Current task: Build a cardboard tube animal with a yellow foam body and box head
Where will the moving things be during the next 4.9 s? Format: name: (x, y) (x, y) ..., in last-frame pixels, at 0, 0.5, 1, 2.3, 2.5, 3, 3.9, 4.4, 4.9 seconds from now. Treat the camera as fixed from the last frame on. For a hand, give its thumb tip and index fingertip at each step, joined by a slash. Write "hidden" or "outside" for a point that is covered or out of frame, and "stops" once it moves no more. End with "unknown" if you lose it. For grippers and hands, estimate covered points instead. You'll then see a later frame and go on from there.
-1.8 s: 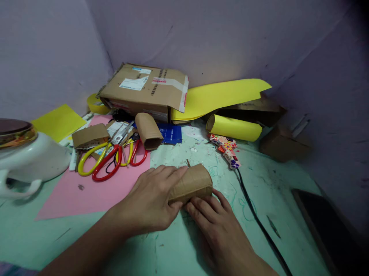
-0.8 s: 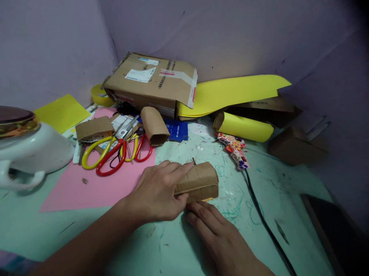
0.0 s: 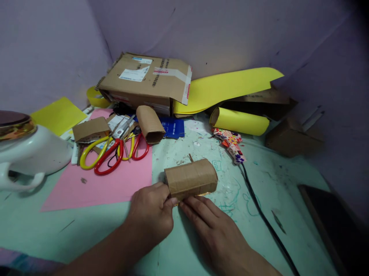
rolled cardboard piece with orange label: (191, 179) (192, 179) (194, 181) (199, 195) (197, 204) (207, 196) (198, 196) (193, 193) hidden
left hand: (169, 198)/(169, 205) (169, 194)/(167, 205) (174, 201)/(188, 203) (181, 209)/(198, 218) (176, 205)/(206, 185) (184, 212)/(205, 226) (178, 215)/(207, 233) (174, 214)/(209, 233) unknown
right hand: (200, 218)/(179, 204) (201, 225)/(179, 204) (206, 227)/(183, 211) (213, 221)/(200, 226) (211, 226)/(199, 231) (209, 219)/(198, 225) (211, 226)/(194, 225) (207, 227)/(194, 223) (199, 215)/(205, 169)

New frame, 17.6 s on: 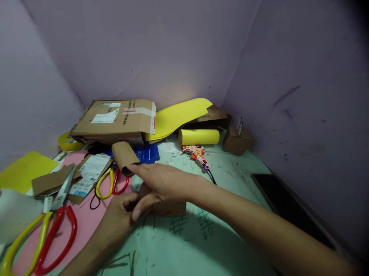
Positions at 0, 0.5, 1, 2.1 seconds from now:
rolled cardboard piece with orange label: (163, 204) (167, 195) stops
right hand: (133, 212)/(126, 175) (175, 199)/(181, 186) (178, 197)/(178, 182) (207, 162)/(213, 164)

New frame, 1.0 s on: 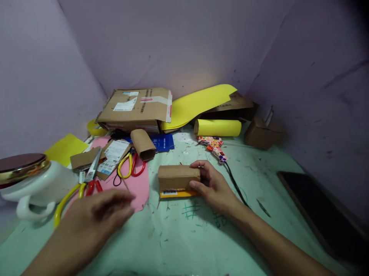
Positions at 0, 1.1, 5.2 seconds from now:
right hand: (191, 184)/(191, 169) (224, 153)/(230, 156) unknown

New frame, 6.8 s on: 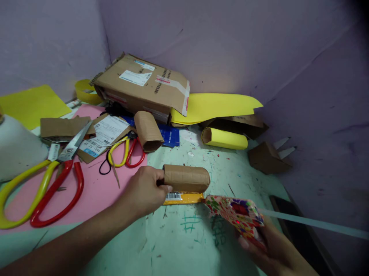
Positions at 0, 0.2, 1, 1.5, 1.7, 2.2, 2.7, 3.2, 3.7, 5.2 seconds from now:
rolled cardboard piece with orange label: (186, 182) (186, 183) (185, 183) (185, 180) (189, 184) (183, 185) (201, 200) (196, 186) (200, 188) (228, 186)
floral patterned glue gun: (235, 214) (237, 214) (236, 180) (248, 179) stops
left hand: (169, 188)/(172, 190) (168, 189)/(172, 190) (172, 187)/(174, 189) (179, 181)/(174, 183) (182, 182)/(175, 183) (178, 172)/(170, 167) (178, 168)/(185, 161) (186, 190)/(184, 198) (186, 200)/(182, 222) (147, 152)/(140, 164)
right hand: (236, 231)/(228, 207) (238, 230)/(229, 208) (234, 186)/(229, 187) (215, 175)/(217, 161) (194, 183)/(196, 156) (186, 178)/(183, 163) (200, 193)/(214, 190) (211, 194)/(216, 192) (202, 198)/(207, 206) (268, 212)/(251, 210)

